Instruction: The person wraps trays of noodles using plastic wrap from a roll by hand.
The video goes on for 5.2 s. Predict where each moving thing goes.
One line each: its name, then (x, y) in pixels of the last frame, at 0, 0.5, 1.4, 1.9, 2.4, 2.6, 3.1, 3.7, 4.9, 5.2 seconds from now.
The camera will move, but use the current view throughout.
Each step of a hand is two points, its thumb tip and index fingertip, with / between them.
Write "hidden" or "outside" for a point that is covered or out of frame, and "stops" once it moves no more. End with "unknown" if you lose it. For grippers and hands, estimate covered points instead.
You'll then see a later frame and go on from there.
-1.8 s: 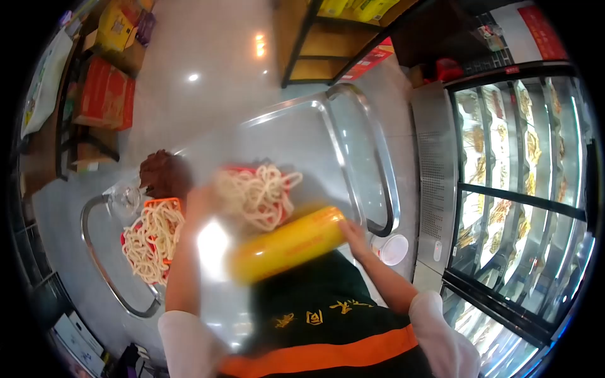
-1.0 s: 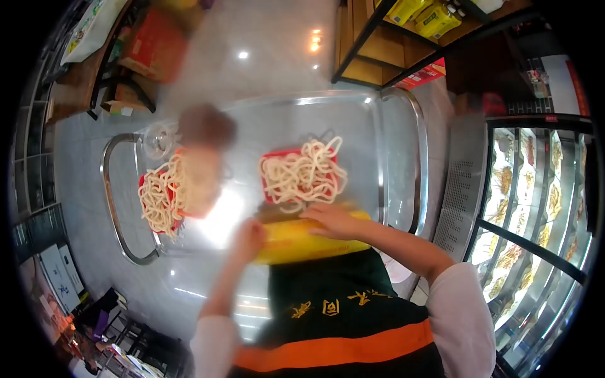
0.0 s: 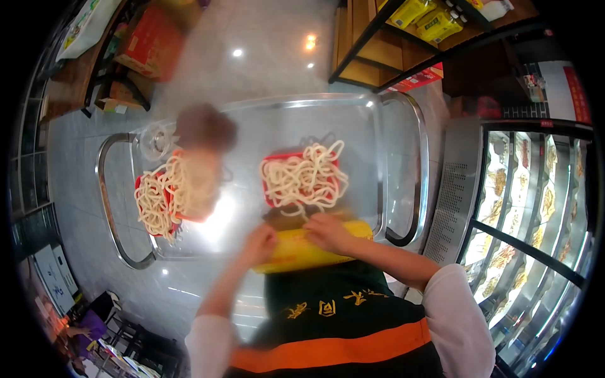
yellow plastic wrap roll: (310, 247) (309, 244) hidden hidden hidden (303, 228) (311, 236) (313, 229) stops
left hand: (276, 240)/(273, 238) (296, 254)/(291, 246) unknown
right hand: (309, 236)/(309, 230) (304, 247)/(303, 249) unknown

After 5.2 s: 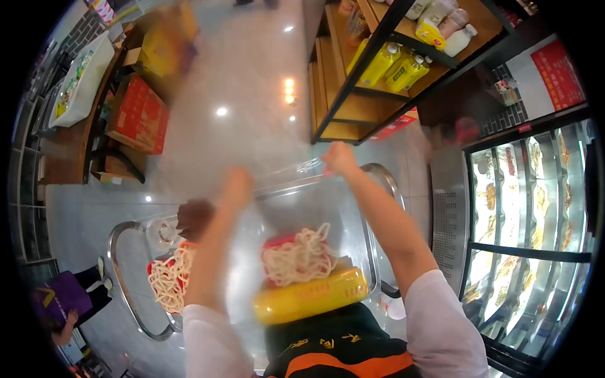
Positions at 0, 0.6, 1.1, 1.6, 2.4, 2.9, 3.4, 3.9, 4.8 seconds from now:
red tray of noodles: (299, 257) (299, 257) (300, 258) (301, 257) (303, 257) (298, 260) (305, 267) (301, 274) (299, 268)
left hand: (248, 184)/(249, 184) (273, 222)/(278, 212) (288, 238)/(291, 233) (297, 239)/(297, 232) (299, 243)/(297, 232) (280, 248)/(277, 242) (288, 249)/(285, 248) (285, 255)/(282, 252) (273, 267)/(275, 265)
right hand: (324, 157)/(328, 158) (307, 210)/(305, 207) (305, 230)/(306, 227) (314, 231)/(311, 223) (313, 231)/(314, 227) (301, 239)/(304, 235) (297, 245)/(302, 240) (293, 250)/(296, 242) (321, 249)/(324, 252)

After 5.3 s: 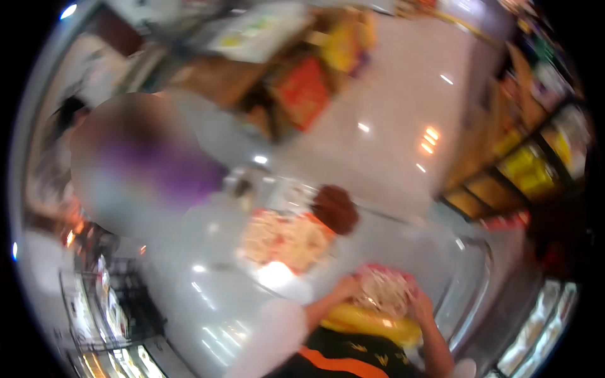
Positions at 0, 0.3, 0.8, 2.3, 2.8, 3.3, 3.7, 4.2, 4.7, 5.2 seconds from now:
yellow plastic wrap roll: (371, 323) (371, 316) (367, 316) (365, 330) (368, 327) (367, 305) (370, 317) (335, 344) outside (470, 339)
red tray of noodles: (384, 290) (394, 282) (396, 289) (385, 320) (388, 325) (385, 315) (390, 306) (386, 296) (383, 287) (383, 287)
left hand: (361, 276)/(354, 276) (368, 271)/(363, 266) (385, 306)/(403, 288) (373, 328)/(390, 317) (375, 338)/(394, 327) (376, 346)/(388, 346) (380, 335)/(382, 331) (387, 328)/(391, 326) (375, 301)/(381, 298) (332, 336)/(339, 334)
right hand: (407, 290)/(411, 284) (422, 313)/(423, 315) (410, 322)/(407, 322) (379, 337)/(387, 332) (382, 333)/(385, 330) (383, 318)/(388, 316) (378, 327)/(383, 326) (332, 371)/(330, 369) outside outside

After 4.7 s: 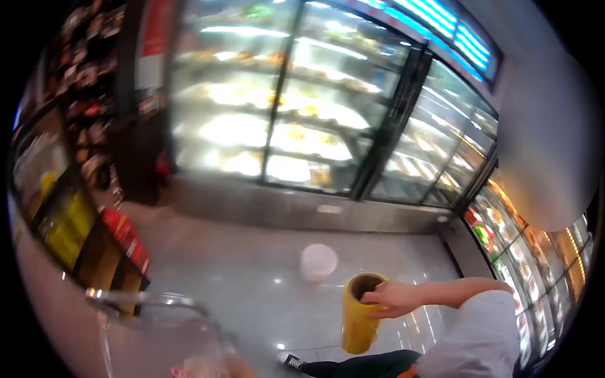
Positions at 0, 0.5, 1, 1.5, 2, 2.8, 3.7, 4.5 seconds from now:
yellow plastic wrap roll: (362, 314) (126, 308) (99, 326) (100, 337) stops
red tray of noodles: (200, 369) (200, 369) outside outside outside outside outside outside
left hand: (243, 363)/(238, 358) outside outside outside outside outside/(186, 375) outside/(186, 370) outside/(199, 367)
right hand: (371, 319)/(367, 304) (115, 335)/(91, 307) (91, 352)/(77, 339) outside/(233, 376) outside/(228, 373) (229, 377)/(230, 374) outside (222, 373)/(224, 371)

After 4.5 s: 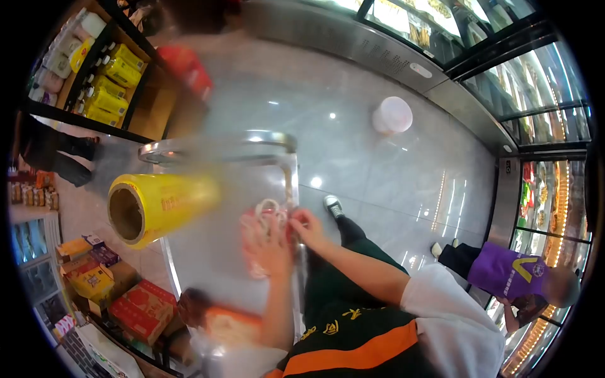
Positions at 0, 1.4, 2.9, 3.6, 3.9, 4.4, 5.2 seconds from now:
red tray of noodles: (267, 238) (275, 222) (306, 229) (281, 232) (296, 234) (320, 242) (317, 346)
left hand: (282, 233)/(273, 216) (296, 248)/(278, 223) (276, 240)/(252, 227) (260, 241)/(262, 238) (276, 247)/(278, 242) (293, 259)/(294, 248) (336, 305)/(315, 285)
right hand: (294, 223)/(296, 221) (303, 238)/(302, 236) (287, 226)/(293, 224) (294, 221)/(293, 224) (310, 222)/(303, 224) (307, 250)/(303, 250) (282, 276)/(276, 273)

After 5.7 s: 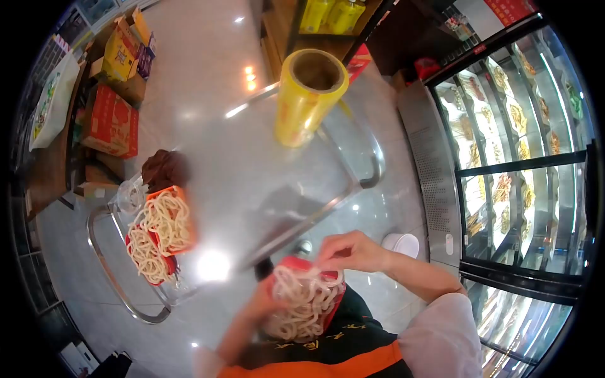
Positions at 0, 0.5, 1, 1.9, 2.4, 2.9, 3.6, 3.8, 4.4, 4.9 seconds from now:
red tray of noodles: (304, 300) (314, 295) (310, 296) (303, 304) (298, 302) (302, 303) (307, 309) (304, 308) (307, 310) (287, 298)
left hand: (294, 308)/(292, 273) (303, 301)/(295, 267) (301, 297)/(294, 266) (295, 307)/(284, 259) (287, 301)/(277, 255) (286, 310)/(297, 259) (287, 312)/(295, 273) (280, 307)/(291, 278) (281, 308)/(294, 286) (262, 295)/(273, 274)
right hand: (325, 268)/(318, 266) (345, 258)/(341, 250) (341, 264)/(339, 260) (329, 284)/(321, 274) (323, 274)/(323, 268) (314, 272)/(324, 278) (296, 277)/(297, 285) (294, 286)/(296, 293) (306, 284)/(287, 270) (326, 278)/(312, 265)

